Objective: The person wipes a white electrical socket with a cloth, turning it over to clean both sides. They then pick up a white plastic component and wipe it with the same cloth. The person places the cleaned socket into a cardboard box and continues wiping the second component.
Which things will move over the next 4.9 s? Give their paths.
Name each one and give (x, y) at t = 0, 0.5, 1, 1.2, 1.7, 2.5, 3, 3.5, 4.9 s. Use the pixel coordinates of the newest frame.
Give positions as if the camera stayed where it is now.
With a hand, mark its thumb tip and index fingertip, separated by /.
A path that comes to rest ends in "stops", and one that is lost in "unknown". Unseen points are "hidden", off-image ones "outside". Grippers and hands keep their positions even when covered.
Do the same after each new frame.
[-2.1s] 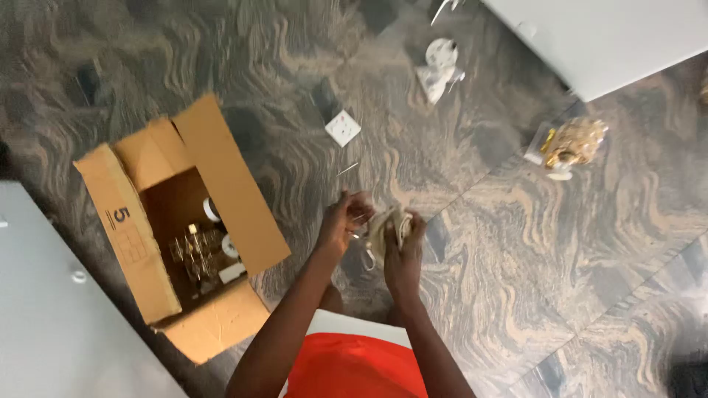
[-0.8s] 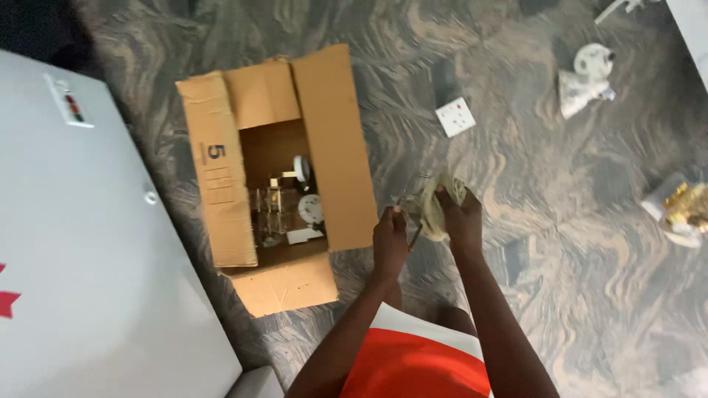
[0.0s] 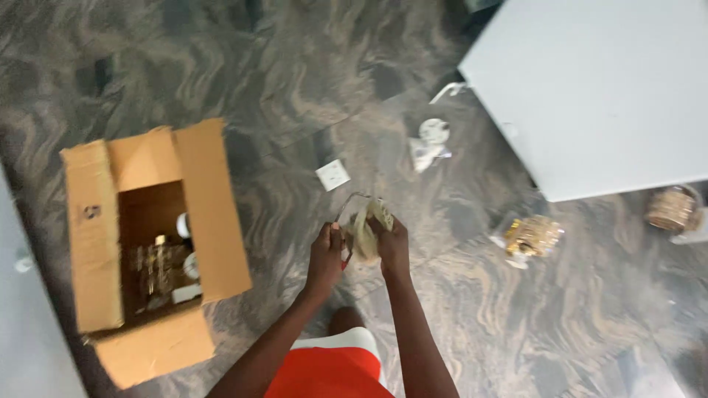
beige cleaning cloth: (370, 229) (372, 246) (372, 232) (375, 227) (336, 238) (345, 226) (346, 230) (358, 224) (370, 224)
bent metal rod component with red fitting: (347, 230) (370, 208) (354, 222) (351, 225) (339, 199) (329, 216) (333, 209) (340, 205) (315, 200)
left hand: (336, 224)/(343, 240) (357, 209)/(364, 223) (345, 214)/(351, 230) (342, 215)/(347, 235) (320, 199)/(330, 216) (322, 199)/(331, 218) (321, 201)/(330, 219) (329, 196)/(337, 217) (291, 180)/(305, 195)
right hand: (371, 217)/(369, 215) (373, 235)/(375, 228) (377, 222)/(380, 218) (384, 212)/(387, 209) (335, 228)/(339, 222) (342, 220)/(344, 217) (348, 218)/(352, 211) (359, 212)/(366, 203) (396, 232)/(388, 217)

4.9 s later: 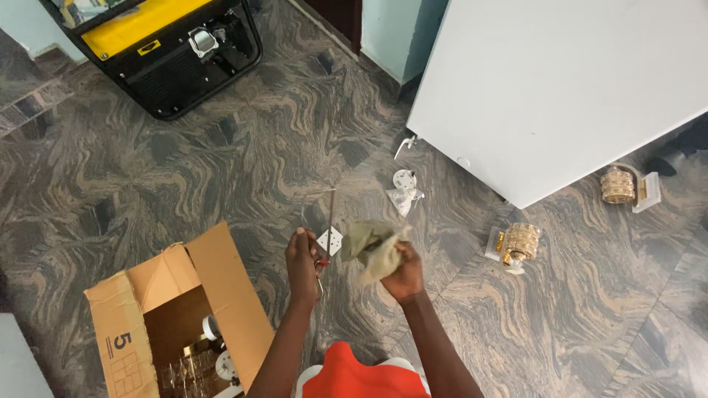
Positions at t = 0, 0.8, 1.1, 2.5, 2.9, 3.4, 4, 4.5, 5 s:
beige cleaning cloth: (374, 248) (357, 257) (364, 262) (349, 260) (374, 230) (354, 242) (357, 250) (393, 228) (377, 262)
bent metal rod component with red fitting: (323, 241) (325, 240) (324, 240) (337, 230) (352, 246) (335, 228) (340, 227) (296, 260) (199, 334)
left hand: (299, 230)/(314, 240) (305, 230)/(318, 237) (302, 229)/(319, 234) (323, 242)/(337, 243) (341, 239)/(353, 252) (322, 230)/(337, 242) (325, 227)/(338, 237) (281, 255)/(295, 259) (213, 333)/(221, 331)
right hand: (397, 247)/(386, 237) (370, 247)/(359, 242) (382, 241)/(368, 242) (348, 252)/(342, 250) (377, 218)/(373, 212) (350, 233)/(348, 233) (350, 240)/(349, 239) (398, 215)/(397, 219) (381, 244)/(379, 242)

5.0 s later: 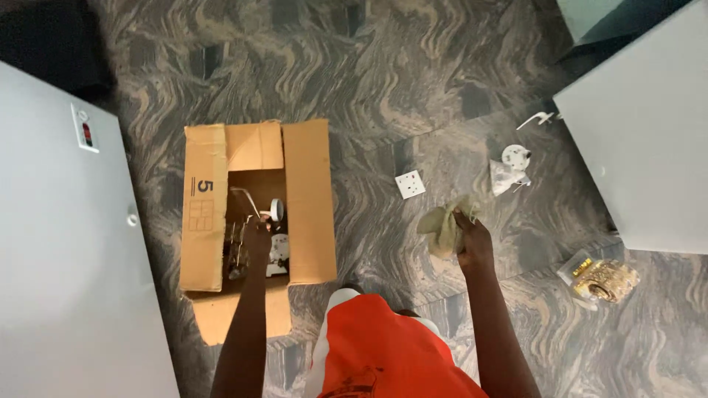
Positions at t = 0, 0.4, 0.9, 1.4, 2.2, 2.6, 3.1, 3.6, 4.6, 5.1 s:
beige cleaning cloth: (446, 227) (437, 231) (431, 232) (451, 247) (444, 284) (436, 278) (444, 221) (454, 194) (441, 202) (445, 208)
white square electrical socket: (409, 185) (409, 185) (409, 185) (409, 185) (405, 168) (405, 178) (428, 202) (432, 208) (430, 195) (421, 203)
bent metal rod component with red fitting: (249, 210) (269, 235) (296, 241) hidden hidden hidden hidden hidden hidden hidden
left hand: (262, 215)/(268, 216) (273, 243)/(272, 237) (295, 249)/(296, 243) (300, 209)/(291, 199) (394, 177)/(383, 156) (396, 190)/(391, 188) (421, 213)/(412, 201) (425, 219)/(418, 196) (421, 190)/(429, 185) (395, 175)/(422, 174)
right hand: (460, 212)/(457, 209) (445, 214)/(443, 212) (438, 218)/(436, 218) (464, 235)/(457, 233) (459, 279)/(451, 274) (450, 274)/(441, 270) (455, 230)/(458, 221) (457, 198)/(468, 187) (443, 204)/(436, 198) (435, 210)/(438, 200)

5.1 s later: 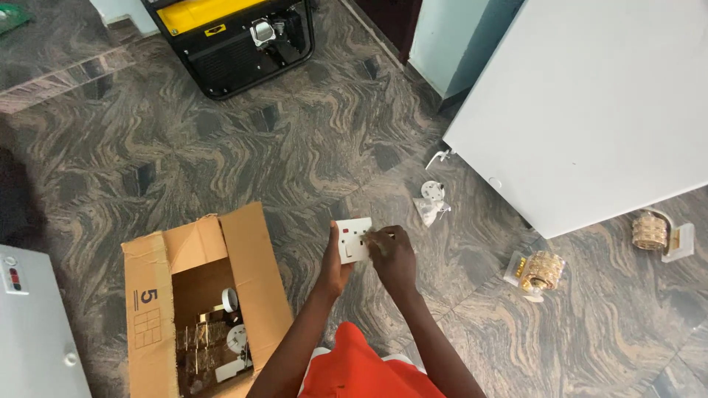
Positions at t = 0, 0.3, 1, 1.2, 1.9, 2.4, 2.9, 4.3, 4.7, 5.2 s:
beige cleaning cloth: (378, 240) (361, 239) (365, 241) (365, 243) (366, 243) (368, 244) (387, 249) (383, 265) (385, 247) (483, 264)
white square electrical socket: (354, 240) (355, 227) (352, 220) (347, 224) (345, 234) (352, 228) (354, 233) (373, 242) (374, 245) (461, 242)
left hand: (330, 224)/(356, 219) (332, 222)/(359, 222) (323, 216)/(352, 204) (316, 217)/(339, 201) (317, 232)/(345, 226) (319, 233)/(350, 226) (320, 231)/(350, 224) (346, 241)/(379, 228) (355, 240)/(391, 244) (422, 217)/(454, 216)
right hand: (370, 244)/(370, 235) (351, 250)/(347, 240) (353, 254)/(360, 238) (354, 253)/(358, 241) (354, 244)/(359, 233) (358, 240)/(369, 230) (389, 226)/(397, 221) (377, 266)/(380, 244) (377, 240)/(379, 227) (476, 227)/(480, 217)

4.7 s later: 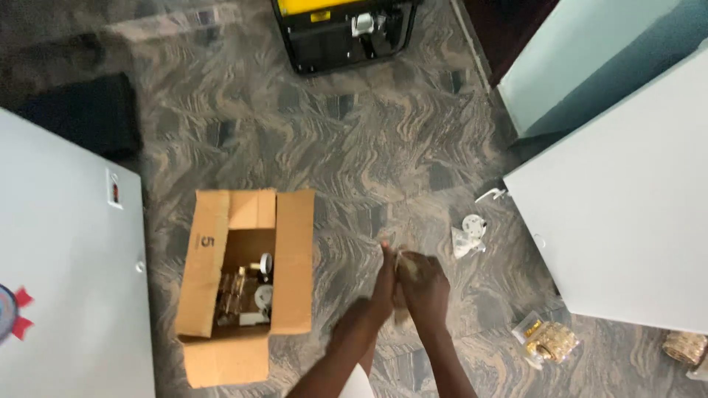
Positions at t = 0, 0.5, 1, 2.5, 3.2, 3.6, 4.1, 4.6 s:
beige cleaning cloth: (405, 272) (481, 321) (623, 344) (510, 365) (497, 350) (471, 374) (465, 370) (468, 359)
white square electrical socket: (397, 260) (460, 296) (544, 308) (478, 293) (503, 301) (550, 334) (537, 324) (544, 320)
left hand: (383, 249)/(413, 260) (444, 261)/(474, 264) (523, 280)/(533, 263) (464, 230)/(521, 263) (486, 245)/(537, 258) (568, 288)/(585, 258) (518, 296)/(585, 262) (546, 279)/(566, 252)
right hand: (400, 264)/(406, 252) (487, 288)/(494, 279) (607, 311)/(612, 297) (515, 329)/(533, 305) (481, 329)/(518, 298) (543, 356)/(512, 308) (533, 342)/(499, 299) (553, 348)/(513, 292)

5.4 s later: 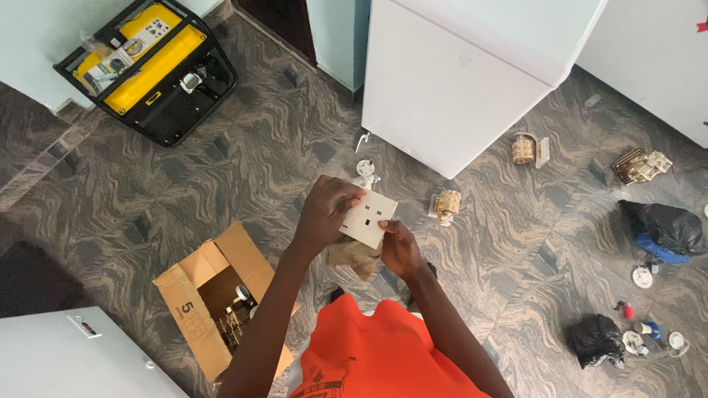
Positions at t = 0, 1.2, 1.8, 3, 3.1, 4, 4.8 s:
beige cleaning cloth: (355, 256) (361, 250) (387, 224) (382, 186) (386, 187) (391, 195) (369, 246)
white square electrical socket: (370, 218) (359, 211) (349, 213) (354, 200) (353, 201) (335, 194) (321, 193)
left hand: (358, 201)/(361, 192) (345, 200)/(344, 184) (336, 202)/(328, 184) (332, 224)/(336, 228) (330, 222)/(332, 225) (317, 196)/(309, 185) (308, 190)/(318, 184)
right hand: (385, 224)/(364, 215) (379, 207)/(363, 208) (398, 203)/(396, 189) (380, 213)/(390, 184) (387, 207)/(397, 180) (422, 192)/(414, 166) (360, 224)/(357, 208)

